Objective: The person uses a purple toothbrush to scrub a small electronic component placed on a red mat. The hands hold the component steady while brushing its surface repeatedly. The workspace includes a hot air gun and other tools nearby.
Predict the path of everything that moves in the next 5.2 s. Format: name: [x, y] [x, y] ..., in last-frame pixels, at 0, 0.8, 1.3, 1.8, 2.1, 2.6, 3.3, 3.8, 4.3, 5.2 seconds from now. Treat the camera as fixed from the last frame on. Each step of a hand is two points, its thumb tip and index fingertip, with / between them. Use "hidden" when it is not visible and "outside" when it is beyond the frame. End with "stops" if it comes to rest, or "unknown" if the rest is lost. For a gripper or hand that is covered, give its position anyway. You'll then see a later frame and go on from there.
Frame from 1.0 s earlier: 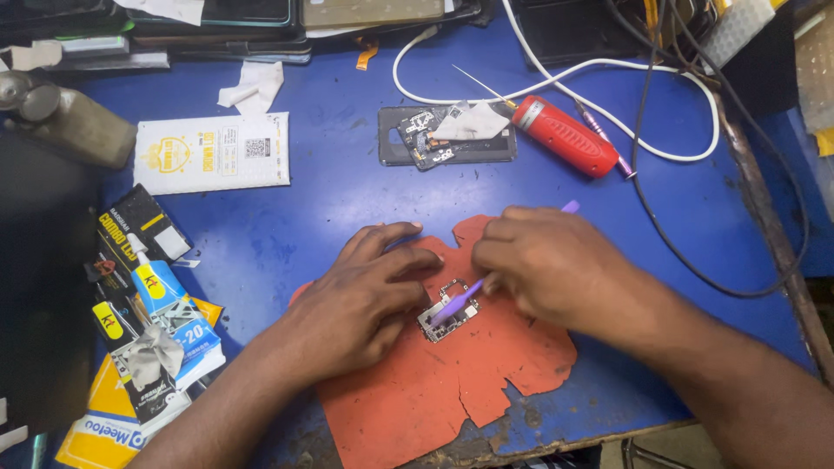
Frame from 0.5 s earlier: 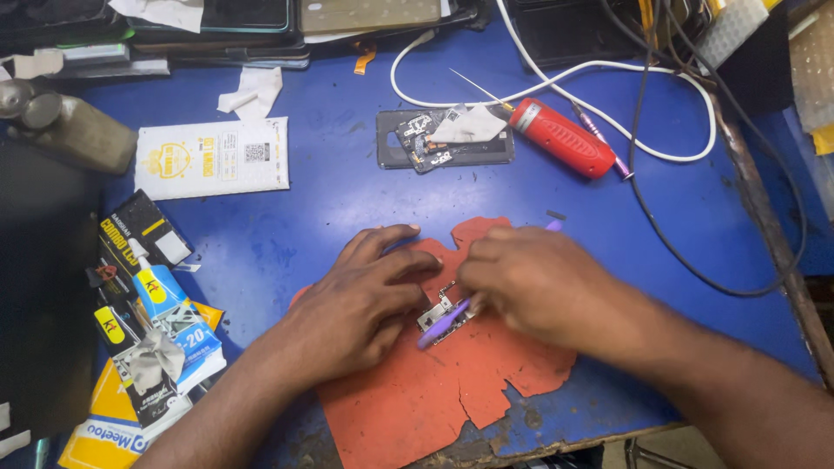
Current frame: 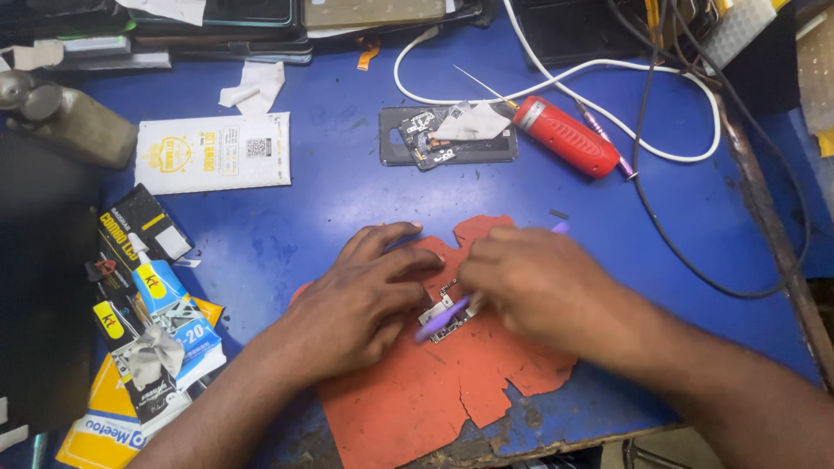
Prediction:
purple toothbrush: [452, 311] [474, 294] [449, 316] [474, 296] [473, 295] [469, 315] [483, 304] [456, 319] [474, 292] [472, 297]
right hand: [491, 294]/[481, 282] [493, 299]/[492, 281] [494, 300]/[487, 289] [503, 293]/[498, 281] [507, 298]/[503, 283] [500, 305]/[494, 289] [501, 306]/[490, 286] [495, 302]/[490, 288] [505, 292]/[500, 279] [497, 297]/[495, 284]

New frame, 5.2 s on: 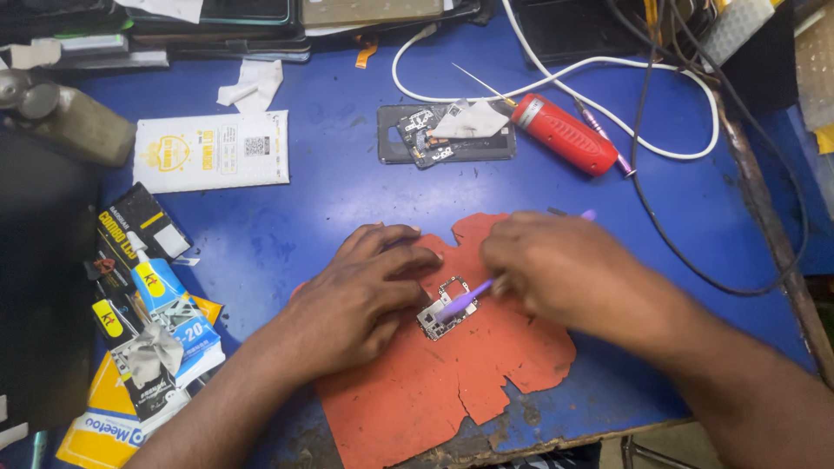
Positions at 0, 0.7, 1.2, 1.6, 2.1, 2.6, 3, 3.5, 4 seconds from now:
purple toothbrush: [472, 296] [474, 291] [447, 316] [455, 311] [456, 306] [464, 309] [471, 301] [453, 319] [469, 304]

